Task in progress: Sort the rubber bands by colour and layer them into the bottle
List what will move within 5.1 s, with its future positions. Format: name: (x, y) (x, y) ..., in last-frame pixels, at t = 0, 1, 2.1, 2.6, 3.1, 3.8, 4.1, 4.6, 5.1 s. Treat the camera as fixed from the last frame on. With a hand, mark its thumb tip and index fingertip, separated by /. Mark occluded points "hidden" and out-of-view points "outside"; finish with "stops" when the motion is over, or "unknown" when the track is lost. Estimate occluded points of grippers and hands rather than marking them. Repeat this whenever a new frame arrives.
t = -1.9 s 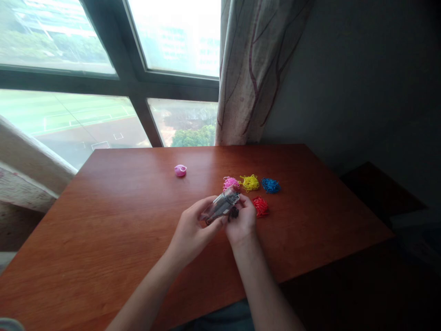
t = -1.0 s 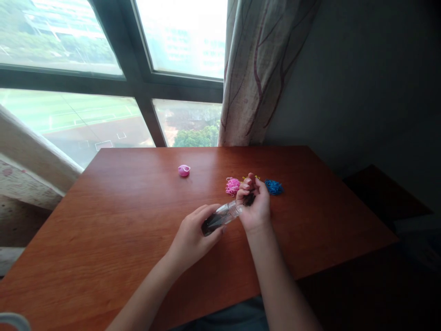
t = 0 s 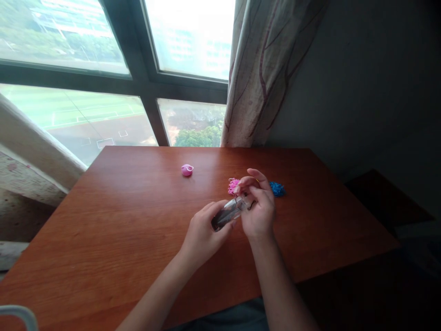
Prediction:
clear plastic bottle: (229, 212) (228, 214) (207, 209) (206, 204) (221, 216) (225, 214) (232, 218) (237, 212) (237, 211)
bunch of black rubber bands: (222, 219) (219, 221) (200, 217) (205, 210) (213, 221) (215, 221) (222, 222) (225, 220) (228, 218)
left hand: (232, 221)/(235, 205) (230, 225)/(233, 209) (216, 219)/(215, 206) (217, 218)/(213, 199) (224, 227)/(224, 209) (226, 224)/(226, 206) (232, 228)/(234, 211) (240, 222)/(246, 206) (238, 223)/(241, 205)
right hand: (252, 188)/(251, 174) (267, 166)/(248, 169) (260, 235)/(246, 240) (250, 229)/(249, 236) (246, 209)/(248, 207) (247, 206)/(243, 207) (258, 197)/(245, 193) (241, 206)/(235, 180) (275, 218)/(270, 199)

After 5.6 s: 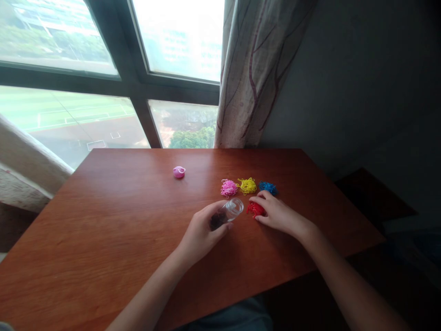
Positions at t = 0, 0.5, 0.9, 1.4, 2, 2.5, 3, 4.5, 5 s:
clear plastic bottle: (227, 212) (228, 213) (229, 214) (230, 215) (232, 216) stops
bunch of red rubber bands: (256, 209) (256, 209) (256, 209) (249, 208) (269, 209) (261, 207) (257, 200) (266, 200) (257, 201)
left hand: (230, 224)/(232, 207) (230, 225)/(233, 207) (230, 225)/(233, 207) (231, 225)/(234, 207) (233, 227)/(236, 210) (233, 228)/(238, 210) stops
right hand: (256, 216)/(249, 201) (258, 210)/(250, 206) (252, 213)/(251, 201) (248, 204)/(250, 208) (266, 194)/(268, 201) (259, 190)/(261, 197) (256, 186)/(259, 196) (266, 189)/(266, 198) (254, 186)/(257, 195)

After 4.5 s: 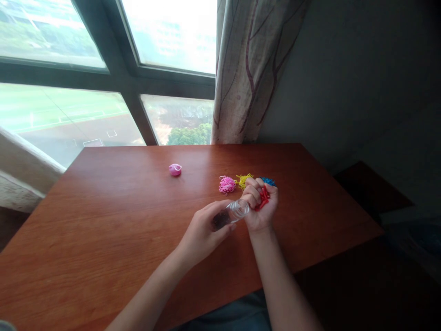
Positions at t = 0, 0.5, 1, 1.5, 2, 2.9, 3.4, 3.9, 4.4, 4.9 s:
bunch of red rubber bands: (263, 197) (254, 198) (253, 197) (255, 195) (255, 195) (253, 194) (252, 197) (248, 203) stops
left hand: (232, 226)/(236, 208) (233, 227)/(237, 210) (232, 228)/(237, 211) (231, 232)/(235, 218) (230, 229)/(233, 218) (232, 225)/(237, 215) (234, 223)/(238, 214) (233, 224)/(237, 215) (233, 224)/(234, 218) (229, 223)/(232, 216)
right hand: (264, 185)/(263, 194) (251, 182)/(255, 191) (251, 180)/(252, 181) (258, 178)/(260, 182) (261, 169)/(257, 186) (262, 172)/(256, 185) (251, 187)/(252, 180) (246, 192)/(254, 188) (251, 190)/(253, 188) (249, 190)/(253, 183)

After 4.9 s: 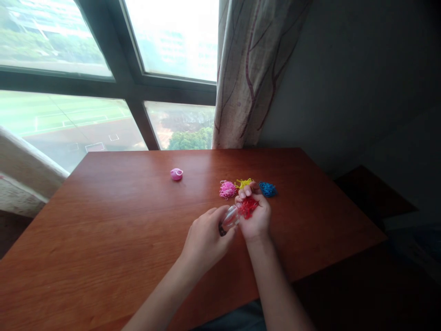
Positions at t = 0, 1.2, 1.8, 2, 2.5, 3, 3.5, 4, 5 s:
bunch of red rubber bands: (248, 207) (246, 210) (246, 209) (244, 210) (244, 211) (244, 211) (242, 211) stops
left hand: (230, 228)/(234, 221) (232, 228)/(236, 218) (232, 228)/(236, 219) (232, 227)/(237, 218) (232, 227)/(236, 217) (233, 226)/(236, 217) (233, 225)/(236, 216) (233, 226)/(237, 213) (234, 224)/(236, 209)
right hand: (251, 195)/(255, 188) (247, 202)/(255, 193) (247, 194)/(251, 186) (246, 201)/(252, 189) (249, 198)/(251, 189) (249, 198)/(252, 190) (247, 197)/(250, 189) (248, 196)/(249, 179) (252, 191)/(249, 186)

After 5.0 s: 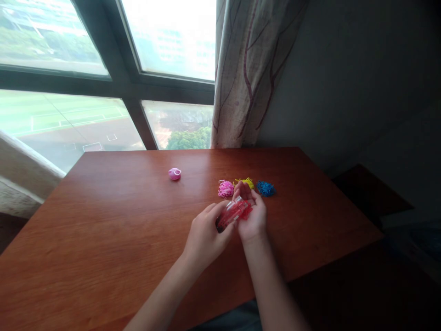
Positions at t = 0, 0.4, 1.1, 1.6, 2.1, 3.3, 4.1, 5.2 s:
clear plastic bottle: (232, 212) (227, 211) (234, 222) (233, 218) (231, 217) (208, 207) (220, 217) (213, 213)
bunch of red rubber bands: (237, 211) (232, 209) (225, 227) (227, 222) (227, 220) (206, 213) (214, 220) (208, 217)
left hand: (232, 223)/(234, 209) (235, 221)/(234, 202) (229, 234)/(236, 220) (232, 228)/(237, 214) (235, 225)/(239, 207) (218, 217)/(215, 202) (221, 227)/(225, 208) (217, 222)/(218, 203)
right hand: (250, 191)/(247, 186) (252, 194)/(251, 187) (267, 180)/(269, 182) (264, 178)/(256, 186) (261, 179)/(248, 179) (257, 218)/(246, 208) (247, 208)/(246, 210) (240, 193)/(238, 195)

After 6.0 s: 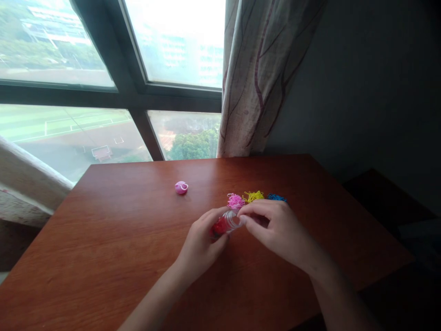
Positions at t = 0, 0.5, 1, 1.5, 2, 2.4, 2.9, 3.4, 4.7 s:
clear plastic bottle: (226, 223) (210, 209) (211, 212) (212, 216) (206, 212) (207, 214) (206, 214) (208, 216) (223, 224)
bunch of red rubber bands: (220, 226) (210, 208) (211, 211) (209, 222) (203, 220) (203, 220) (202, 221) (203, 222) (218, 229)
left hand: (229, 231)/(233, 211) (222, 218)/(217, 202) (221, 221)/(219, 206) (220, 223)/(219, 210) (215, 222)/(212, 205) (215, 223)/(212, 206) (215, 223)/(212, 206) (216, 224)/(214, 208) (226, 235)/(233, 216)
right hand: (243, 216)/(238, 221) (243, 204)/(234, 205) (244, 206)/(236, 209) (249, 199)/(247, 198) (229, 209)/(229, 189) (232, 215)/(232, 197) (236, 208)/(238, 205) (236, 207)/(238, 206) (236, 206)/(242, 209)

